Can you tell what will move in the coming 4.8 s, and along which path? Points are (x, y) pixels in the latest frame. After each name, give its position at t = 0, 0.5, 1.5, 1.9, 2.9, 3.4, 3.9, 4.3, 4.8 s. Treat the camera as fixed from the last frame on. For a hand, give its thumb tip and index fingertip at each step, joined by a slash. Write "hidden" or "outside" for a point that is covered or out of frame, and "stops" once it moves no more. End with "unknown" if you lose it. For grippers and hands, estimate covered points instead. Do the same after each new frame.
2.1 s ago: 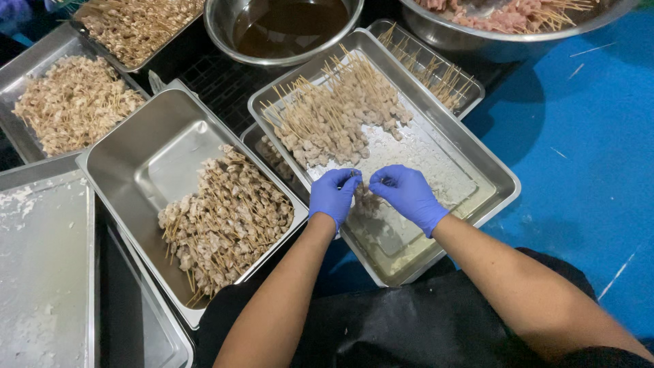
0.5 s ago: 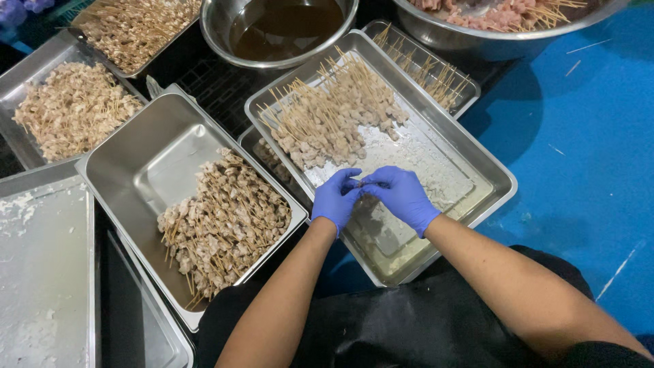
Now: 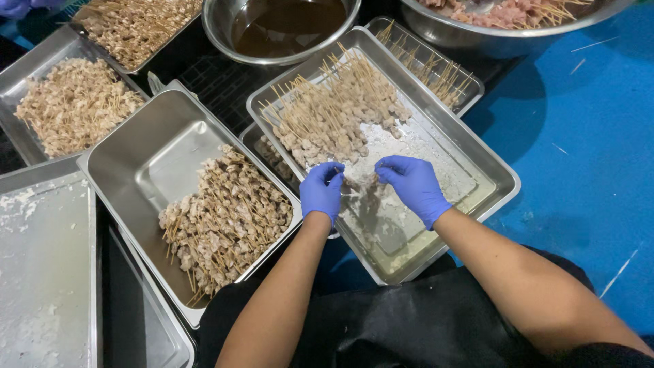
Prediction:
bunch of cooked meat skewers: (365, 185) (366, 192) (366, 193) (383, 181) (203, 190) hidden hidden hidden hidden
left hand: (340, 177)/(339, 168) (360, 186)/(360, 166) (362, 188)/(363, 171) (383, 191)/(376, 182) unknown
right hand: (381, 172)/(377, 167) (370, 185)/(369, 176) (370, 187)/(370, 177) (385, 175)/(385, 166) (203, 176)/(193, 176) (213, 203)/(194, 204) (206, 172)/(190, 165) (365, 59)/(363, 48) (371, 91)/(378, 82)

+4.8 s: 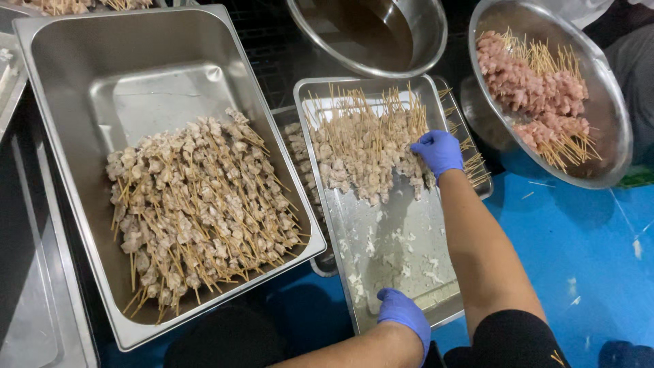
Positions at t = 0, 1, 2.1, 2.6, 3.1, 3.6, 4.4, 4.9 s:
bunch of cooked meat skewers: hidden hidden (442, 172) (389, 178) (381, 178) (385, 175) (407, 247) (380, 243)
left hand: (413, 348)/(410, 329) (420, 345)/(416, 327) (419, 348)/(416, 329) (416, 348)/(415, 330) (432, 341)/(429, 322) (421, 341)/(423, 324) (398, 258)/(398, 240) (380, 245)/(377, 238)
right hand: (408, 143)/(417, 138) (419, 131)/(429, 126) (464, 140)/(465, 135) (373, 145)/(378, 139) (368, 145)/(381, 136) (379, 145)/(385, 139) (413, 235)/(417, 231) (388, 243)/(389, 237)

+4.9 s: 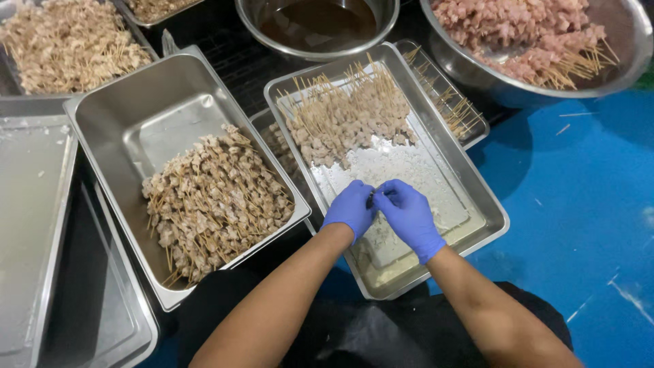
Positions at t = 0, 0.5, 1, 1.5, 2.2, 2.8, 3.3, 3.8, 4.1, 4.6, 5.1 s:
bunch of cooked meat skewers: (374, 202) (363, 203) (362, 204) (363, 203) (360, 203) (360, 204) (359, 202) (370, 198) (363, 200) (360, 204) (368, 201)
left hand: (375, 204)/(373, 199) (361, 203)/(362, 194) (359, 205)/(359, 197) (358, 199)/(352, 191) (353, 191)/(348, 187) (357, 198)/(354, 190) (355, 197)/(355, 190) (343, 188)/(348, 184) (347, 191)/(351, 181) (357, 196)/(358, 182) (344, 185)/(345, 176)
right hand: (379, 199)/(379, 194) (371, 203)/(369, 192) (372, 198)/(367, 186) (378, 196)/(375, 191) (374, 192)/(375, 188) (368, 197)/(368, 192) (365, 197)/(365, 189) (390, 181)/(389, 180) (382, 186)/(379, 182) (364, 197)/(363, 192) (388, 184)/(388, 181)

